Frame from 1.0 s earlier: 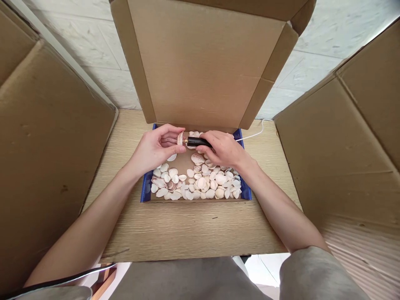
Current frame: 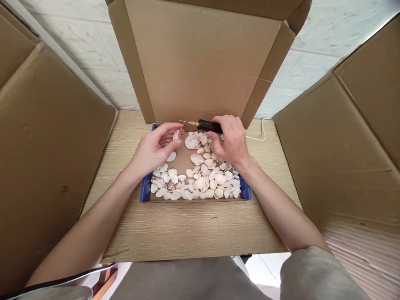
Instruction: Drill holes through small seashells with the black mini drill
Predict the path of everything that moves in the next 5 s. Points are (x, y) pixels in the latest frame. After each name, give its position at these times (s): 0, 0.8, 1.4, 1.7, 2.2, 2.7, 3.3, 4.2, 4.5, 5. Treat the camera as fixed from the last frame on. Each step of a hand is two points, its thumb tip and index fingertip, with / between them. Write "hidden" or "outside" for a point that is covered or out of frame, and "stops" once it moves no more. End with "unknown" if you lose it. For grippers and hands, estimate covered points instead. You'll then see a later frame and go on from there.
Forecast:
black mini drill: (209, 126) (209, 126) (209, 125) (208, 125) (207, 126) (206, 128) (201, 135) stops
pink mottled seashell: (177, 135) (181, 155) (181, 151) stops
small white seashell: hidden hidden hidden hidden hidden (171, 137) (169, 132) (166, 131) (169, 133) (171, 134)
left hand: (183, 142)/(184, 127) (186, 147)/(190, 146) (169, 142)/(181, 142) (177, 160)/(177, 152) (176, 149)/(174, 152) (177, 138)/(179, 131) (177, 137)/(174, 132) (177, 136)/(168, 133) (179, 140)/(172, 133) (179, 140)/(175, 136)
right hand: (207, 132)/(210, 125) (208, 132)/(210, 126) (208, 131)/(210, 126) (207, 130)/(209, 125) (206, 131)/(208, 125) (205, 133)/(207, 128) (201, 139)/(202, 134) (200, 141)/(199, 136) (198, 142)/(198, 134) (202, 138)/(201, 131)

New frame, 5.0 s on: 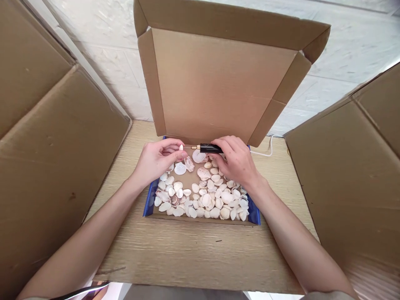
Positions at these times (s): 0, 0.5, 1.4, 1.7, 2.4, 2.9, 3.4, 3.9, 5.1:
black mini drill: (211, 148) (212, 147) (210, 150) (211, 149) (206, 151) (209, 149) (209, 153) (208, 153) (205, 155)
right hand: (211, 154)/(211, 146) (211, 152)/(213, 145) (209, 155)/(212, 150) (211, 152)/(212, 144) (206, 157)/(211, 152) (210, 155)/(211, 148) (210, 154)/(210, 150) (209, 158)/(210, 155) (207, 162)/(206, 153)

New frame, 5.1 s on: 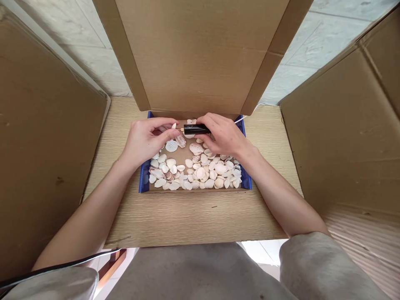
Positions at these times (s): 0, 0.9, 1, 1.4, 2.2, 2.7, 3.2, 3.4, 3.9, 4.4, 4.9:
black mini drill: (194, 129) (199, 120) stops
small white seashell: (174, 126) (168, 119) (163, 114) (167, 119) stops
left hand: (180, 132)/(179, 123) (175, 123)/(174, 117) (170, 117)/(171, 113) (176, 124)/(174, 117) (176, 126)/(174, 118) (175, 125)/(172, 117) (175, 125)/(173, 118) (176, 126)/(172, 118) (179, 130)/(175, 122) (178, 130)/(174, 121) (176, 127)/(173, 119)
right hand: (196, 136)/(195, 127) (201, 126)/(200, 117) (202, 125)/(201, 116) (200, 126)/(200, 116) (198, 127)/(202, 122) (198, 128)/(200, 121) (200, 131)/(199, 118) (198, 129)/(201, 121) stops

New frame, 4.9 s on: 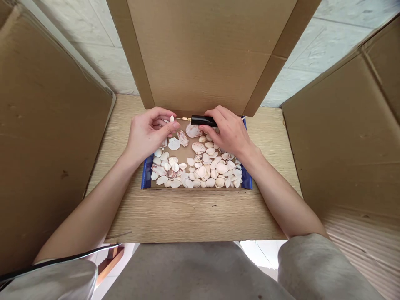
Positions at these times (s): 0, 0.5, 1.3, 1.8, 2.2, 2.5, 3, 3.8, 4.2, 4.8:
black mini drill: (202, 121) (202, 119) (201, 119) (201, 120) (201, 120) (201, 119) (201, 124) (197, 127) (202, 120) (201, 120)
small white seashell: (172, 119) (170, 116) (169, 117) (170, 118) (170, 118) (170, 117) (172, 119) (178, 125) (168, 115) (171, 116)
right hand: (200, 127)/(204, 118) (205, 125)/(202, 117) (204, 126)/(202, 116) (202, 126)/(201, 117) (203, 126)/(202, 117) (203, 126)/(202, 117) (202, 127)/(202, 121) (197, 135)/(197, 125) (204, 127)/(202, 119) (204, 127)/(201, 117)

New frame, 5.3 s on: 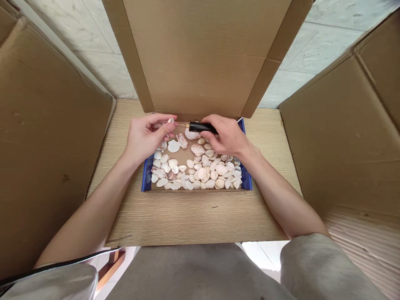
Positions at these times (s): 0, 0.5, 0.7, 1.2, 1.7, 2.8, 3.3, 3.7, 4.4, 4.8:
right hand: (202, 133)/(201, 127) (203, 131)/(200, 127) (197, 138)/(199, 122) (197, 135)/(197, 126) (200, 131)/(199, 122) (203, 129)/(202, 126) (205, 127)/(202, 122) (201, 131)/(199, 121) (202, 131)/(201, 125) (206, 126)/(201, 120)

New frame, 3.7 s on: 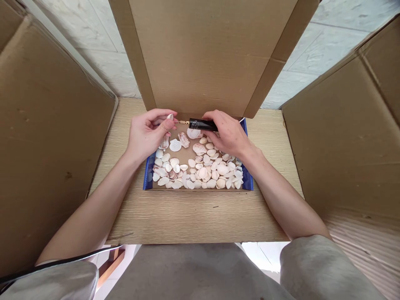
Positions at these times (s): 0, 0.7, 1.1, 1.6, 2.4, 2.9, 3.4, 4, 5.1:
small white seashell: (170, 117) (172, 119) (172, 119) (171, 117) (173, 119) (174, 121) (175, 122) (179, 126) (174, 121)
left hand: (176, 120)/(176, 114) (179, 122)/(178, 117) (179, 121)/(178, 116) (177, 119)/(178, 115) (180, 123)/(179, 117) (182, 125)/(180, 118) (183, 126)/(181, 119) (185, 132)/(184, 125) (182, 127)/(180, 119)
right hand: (203, 131)/(201, 120) (204, 130)/(203, 124) (208, 125)/(203, 119) (204, 131)/(205, 122) (206, 126)/(204, 117) (208, 124)/(205, 116) (204, 128)/(203, 119) (196, 142)/(196, 123) (211, 129)/(206, 113)

